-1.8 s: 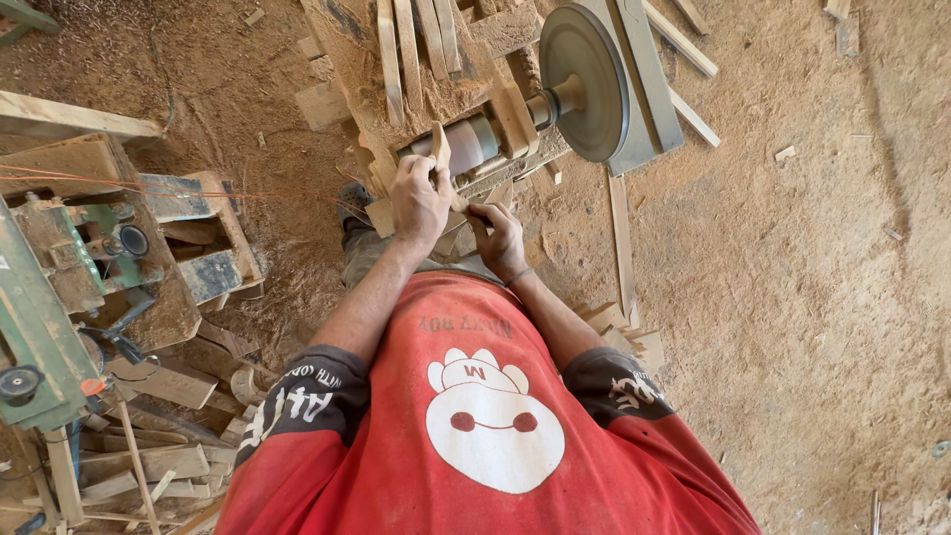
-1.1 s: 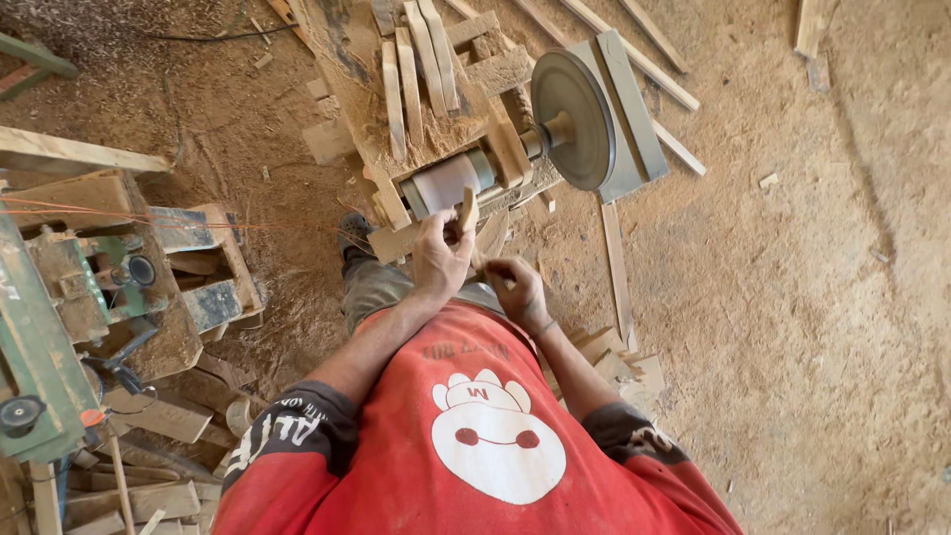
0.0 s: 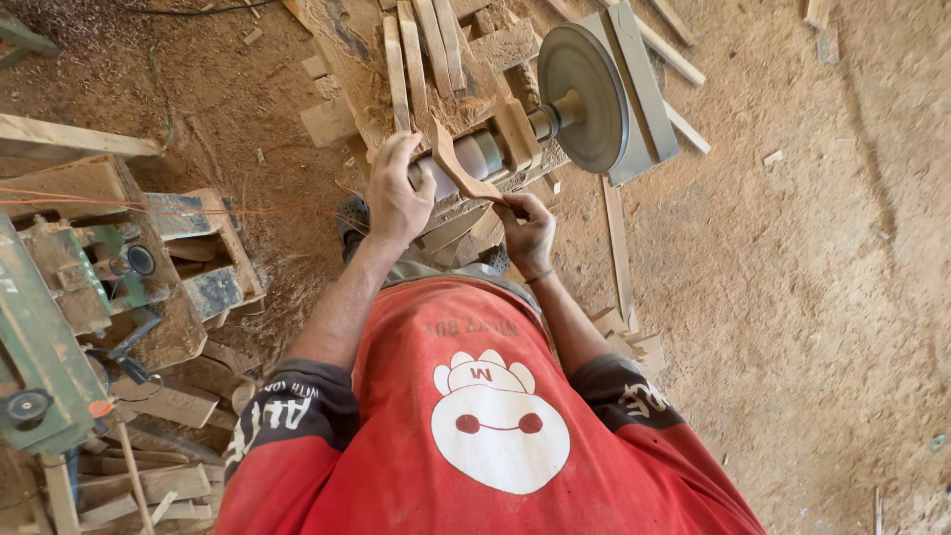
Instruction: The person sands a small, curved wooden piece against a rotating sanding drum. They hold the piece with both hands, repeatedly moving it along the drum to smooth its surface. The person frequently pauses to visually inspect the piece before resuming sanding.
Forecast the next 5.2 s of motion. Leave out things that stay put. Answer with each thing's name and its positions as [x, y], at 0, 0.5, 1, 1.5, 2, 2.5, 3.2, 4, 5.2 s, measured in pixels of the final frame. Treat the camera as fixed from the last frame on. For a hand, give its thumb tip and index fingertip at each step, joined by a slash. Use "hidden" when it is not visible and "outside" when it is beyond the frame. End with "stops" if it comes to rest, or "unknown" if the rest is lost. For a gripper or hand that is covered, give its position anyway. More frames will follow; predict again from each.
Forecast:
curved wooden piece: [455, 168] [442, 161] [440, 160] [450, 178] [454, 197] [442, 166] [446, 176] [464, 226] [448, 131]
left hand: [433, 165]/[419, 130] [435, 135]/[422, 126] [440, 130]/[429, 128] [449, 165]/[440, 158] [451, 190]/[441, 184] [441, 153]/[430, 154] [443, 163]/[434, 166] [463, 208]/[450, 215] [471, 205]/[471, 167]
right hand: [496, 204]/[502, 195] [469, 198]/[473, 193] [467, 196]/[471, 193] [469, 219]/[474, 214] [480, 236]/[481, 234] [462, 206]/[467, 203] [471, 215]/[475, 213] [495, 262]/[499, 258] [479, 222]/[468, 227]

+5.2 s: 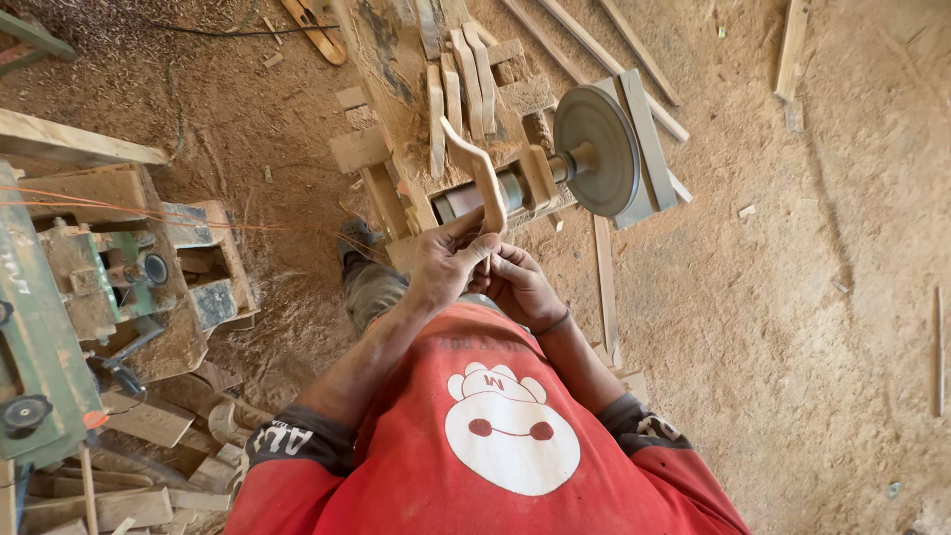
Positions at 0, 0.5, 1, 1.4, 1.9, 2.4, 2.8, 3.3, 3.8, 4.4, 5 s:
curved wooden piece: [481, 171] [474, 144] [429, 93] [412, 92] stops
curved wooden piece: [426, 27] [426, 27] [426, 27] [427, 2] [426, 165] [466, 214] [468, 183] [466, 175] [468, 193] [477, 206] [484, 229]
left hand: [494, 239]/[494, 203] [455, 225]/[455, 220] [401, 197]/[402, 193] [344, 248]/[343, 243] [387, 207]/[381, 189] [447, 183]/[452, 185] [457, 163]/[440, 144] [447, 150]/[436, 142] [457, 170]/[445, 169] [471, 186]/[460, 187] [479, 211]/[468, 214]
right hand: [498, 255]/[487, 258] [491, 172]/[491, 170] [425, 99]/[438, 111] [420, 4]/[435, 7] [448, 201]/[450, 193] [490, 246]/[501, 231] [481, 225]/[487, 215] [480, 213]/[489, 206] [482, 230]/[490, 222] [483, 242]/[488, 231] [491, 267]/[497, 258]

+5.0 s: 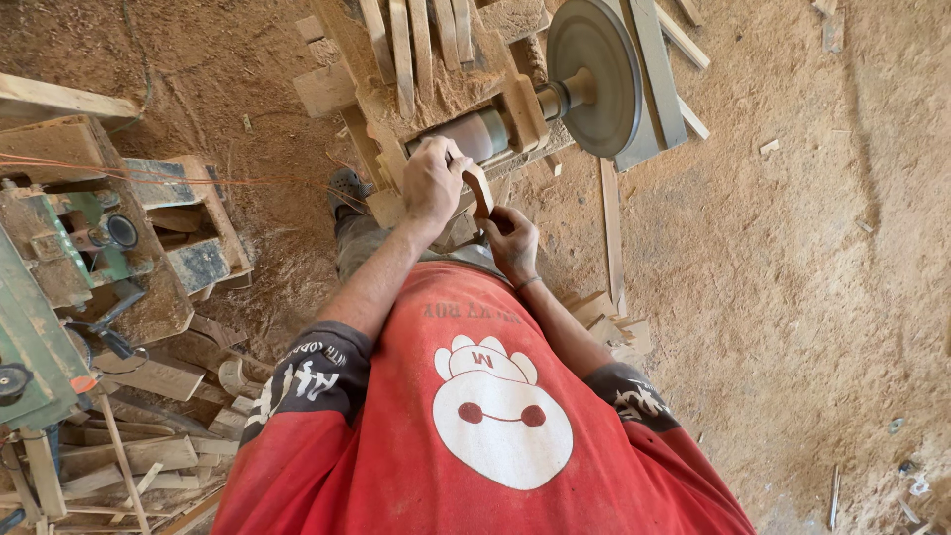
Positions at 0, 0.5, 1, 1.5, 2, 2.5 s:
curved wooden piece: [474, 177] [469, 165] [464, 126] [451, 70] [563, 117] [593, 139]
left hand: [467, 157]/[455, 161] [457, 141]/[446, 144] [449, 100]/[435, 98] [439, 33]/[421, 30] [486, 110]/[485, 113] [533, 227]/[535, 199]
right hand: [482, 218]/[488, 209] [476, 203]/[482, 192] [474, 169]/[484, 157] [464, 118]/[473, 106] [554, 178]/[536, 166] [574, 211]/[540, 184]

